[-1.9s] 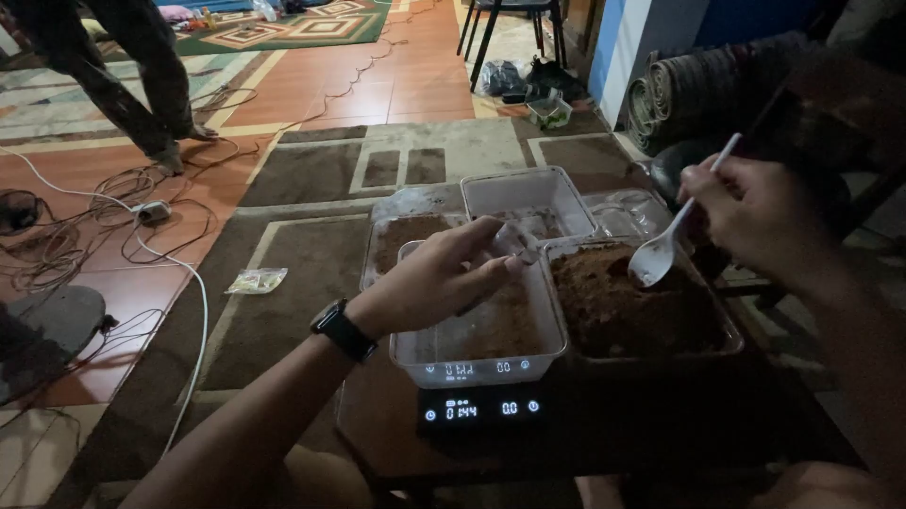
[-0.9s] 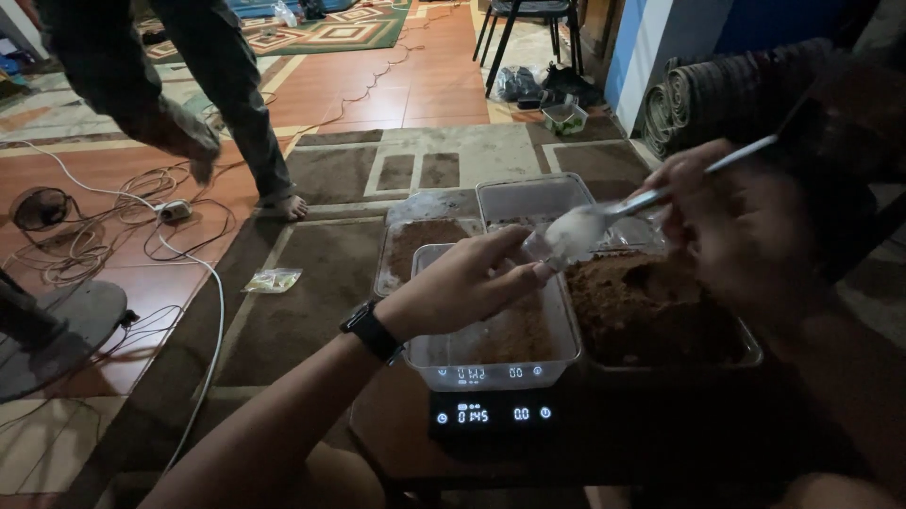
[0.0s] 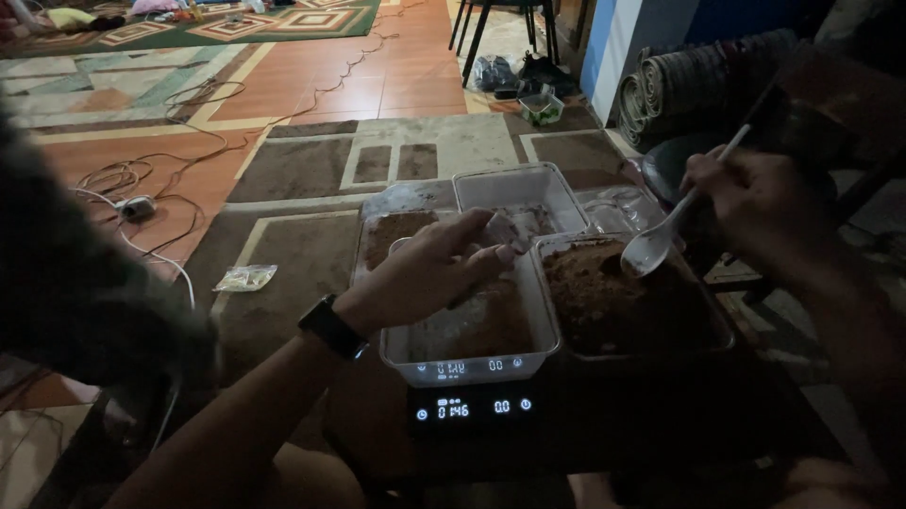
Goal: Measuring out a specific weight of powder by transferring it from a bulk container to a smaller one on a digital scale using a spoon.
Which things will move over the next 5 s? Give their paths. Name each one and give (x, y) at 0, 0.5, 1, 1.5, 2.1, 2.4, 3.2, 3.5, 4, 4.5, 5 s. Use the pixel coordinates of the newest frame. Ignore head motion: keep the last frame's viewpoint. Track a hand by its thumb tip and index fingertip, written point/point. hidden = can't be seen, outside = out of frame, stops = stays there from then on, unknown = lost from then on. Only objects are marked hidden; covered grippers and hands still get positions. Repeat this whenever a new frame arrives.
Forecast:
white plastic spoon: (677, 215) (631, 175) (671, 171) (662, 224) (646, 183) (601, 192) (658, 228) (686, 208) (617, 179) (665, 197) (671, 218)
left hand: (506, 252)/(504, 246) (514, 255)/(509, 256) (510, 253)/(511, 255) (507, 252)/(506, 256) (515, 256)/(508, 262) (515, 258)/(513, 259) (502, 241)/(515, 236) (493, 224)/(517, 227) (515, 245)/(516, 248) (506, 242)/(510, 240) (504, 243)/(513, 226)
right hand: (691, 156)/(688, 208) (680, 119)/(657, 157) (707, 117)/(683, 158) (666, 181)/(656, 220) (687, 130)/(669, 159) (636, 151)/(616, 180) (665, 185)/(660, 223) (709, 154)/(701, 199) (658, 125)/(642, 161) (681, 145)/(672, 184) (683, 165)/(677, 202)

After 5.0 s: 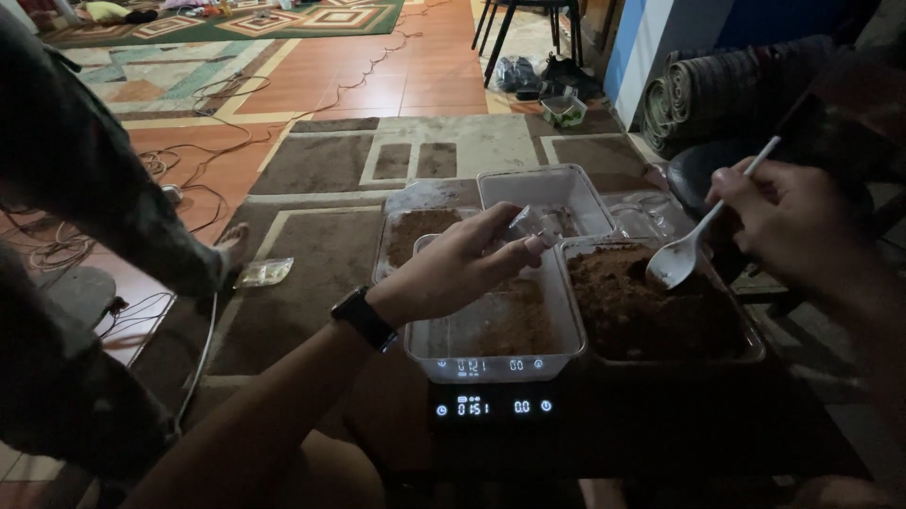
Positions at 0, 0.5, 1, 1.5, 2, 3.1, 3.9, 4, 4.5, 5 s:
white plastic spoon: (704, 225) (683, 183) (707, 173) (695, 237) (716, 195) (712, 235) (699, 192) (675, 182) (715, 181) (699, 240)
left hand: (536, 244)/(542, 228) (539, 249)/(549, 250) (543, 251)/(545, 243) (540, 247)/(536, 249) (541, 254)/(545, 250) (534, 250)/(536, 247) (541, 255)/(547, 246) (546, 257)/(545, 255) (536, 256)/(545, 243) (540, 247)/(551, 230)
right hand: (719, 172)/(710, 209) (731, 127)/(711, 160) (759, 120)/(728, 156) (704, 195)/(695, 222) (754, 143)/(741, 177) (726, 188)/(715, 227) (743, 140)/(722, 175) (721, 131)/(697, 164) (761, 133)/(736, 164) (709, 200)/(699, 233)

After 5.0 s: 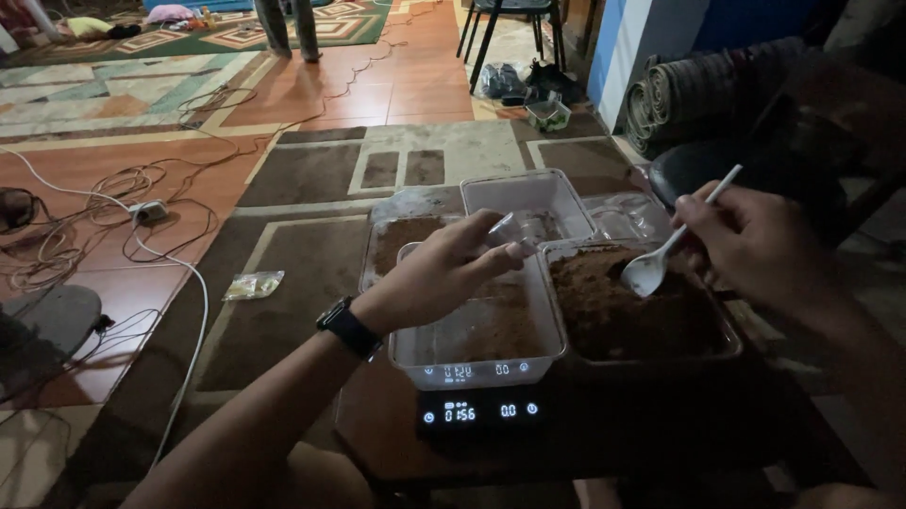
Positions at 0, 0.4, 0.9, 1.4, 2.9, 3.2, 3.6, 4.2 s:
white plastic spoon: (675, 239) (704, 206) (604, 199) (689, 223) (695, 208) (674, 243) (706, 213) (627, 188)
small clear plastic bag: (511, 236) (517, 235) (521, 239) (492, 213) (510, 232) (510, 232) (513, 233) (520, 236)
left hand: (518, 250)/(530, 234) (523, 253)/(532, 239) (527, 253)/(533, 254) (502, 224)/(510, 225) (512, 249)/(506, 255) (517, 246)/(498, 259) (517, 250)/(511, 256) (523, 252)/(521, 251)
right hand: (683, 200)/(675, 232) (739, 157)/(720, 192) (633, 163)/(614, 190) (701, 180)/(693, 214) (720, 158)/(708, 197) (682, 205)/(677, 229) (734, 164)/(722, 198) (674, 150)/(650, 171)

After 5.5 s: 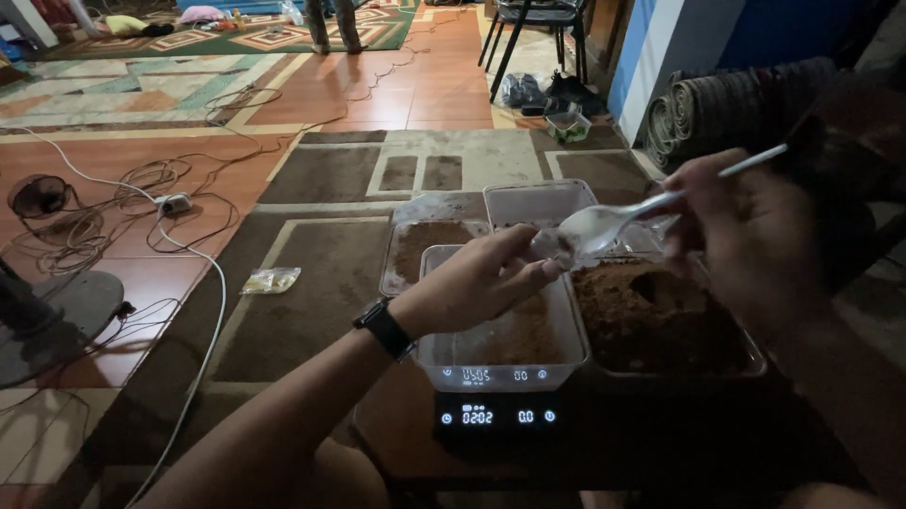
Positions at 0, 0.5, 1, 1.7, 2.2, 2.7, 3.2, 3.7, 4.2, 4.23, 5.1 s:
white plastic spoon: (651, 205) (717, 240) (724, 247) (647, 210) (714, 249) (727, 235) (629, 227) (754, 213) (751, 237) (749, 238) (697, 255)
left hand: (552, 269)/(559, 256) (545, 261)/(537, 266) (545, 266)/(536, 267) (556, 274)/(555, 267) (542, 268)/(534, 268) (549, 270)/(540, 270) (556, 285)/(558, 272) (553, 276)/(543, 270) (546, 282)/(544, 264) (547, 281)/(545, 266) (549, 281)/(541, 273)
right hand: (692, 167)/(665, 197) (733, 202)/(719, 231) (747, 199)/(735, 233) (688, 171)/(660, 201) (728, 213)/(714, 239) (755, 187)/(742, 220) (660, 200)/(641, 220) (801, 154)/(754, 198) (808, 174)/(776, 215) (801, 178)/(770, 217) (728, 203)/(709, 242)

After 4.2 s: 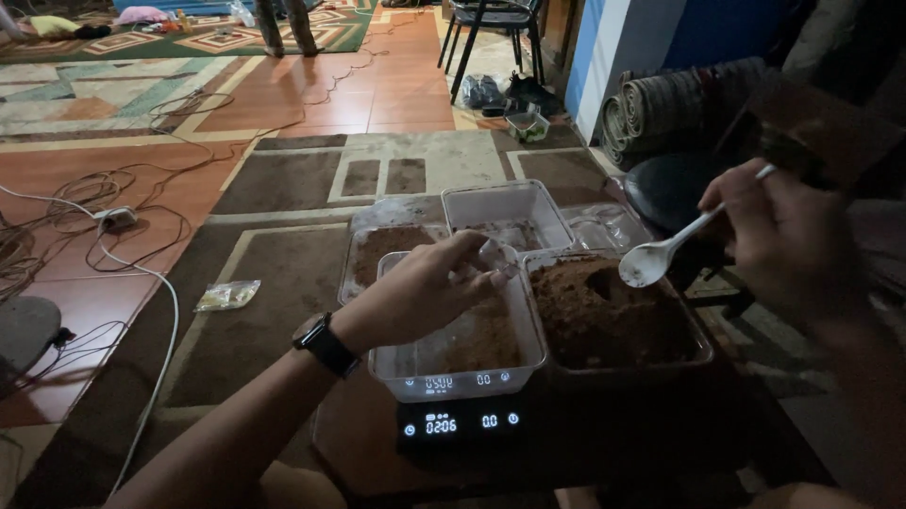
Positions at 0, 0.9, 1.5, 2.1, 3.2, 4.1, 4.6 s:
white plastic spoon: (689, 230) (645, 248) (654, 244) (666, 232) (665, 237) (576, 220) (684, 240)
small clear plastic bag: (497, 260) (498, 262) (499, 263) (499, 262) (503, 262) (506, 258) (491, 231)
left hand: (501, 282)/(500, 267) (503, 281)/(497, 274) (501, 285)/(506, 273) (500, 286)/(499, 278) (504, 283)/(501, 274) (509, 279)/(506, 272) (489, 247)/(501, 234)
right hand: (732, 171)/(707, 209) (670, 197)/(655, 235) (682, 198)/(667, 227) (708, 165)/(687, 206) (706, 172)/(687, 212) (648, 171)/(611, 204) (731, 167)/(702, 213)

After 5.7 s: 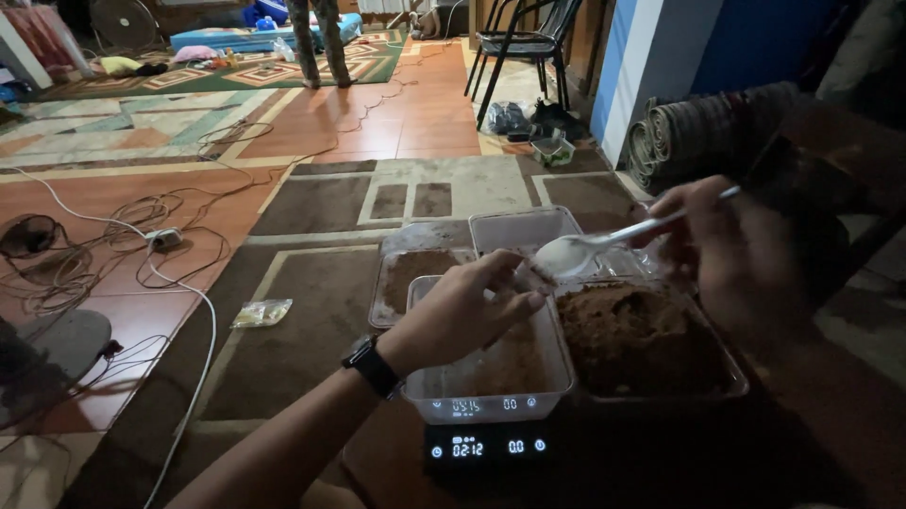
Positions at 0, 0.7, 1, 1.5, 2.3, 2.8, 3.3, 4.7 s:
white plastic spoon: (620, 236) (687, 274) (718, 253) (654, 226) (690, 276) (704, 240) (608, 243) (628, 229)
left hand: (537, 299)/(535, 272) (527, 296)/(521, 279) (526, 302)/(527, 288) (537, 305)/(534, 297) (531, 300)/(511, 298) (531, 301)/(524, 294) (533, 300)/(526, 291) (532, 301)/(530, 291)
right hand: (698, 185)/(654, 217) (715, 213)/(699, 255) (770, 188)/(743, 230) (742, 165)/(699, 199) (715, 215)/(703, 259) (769, 176)/(740, 211) (684, 196)/(643, 229) (711, 168)/(666, 204)

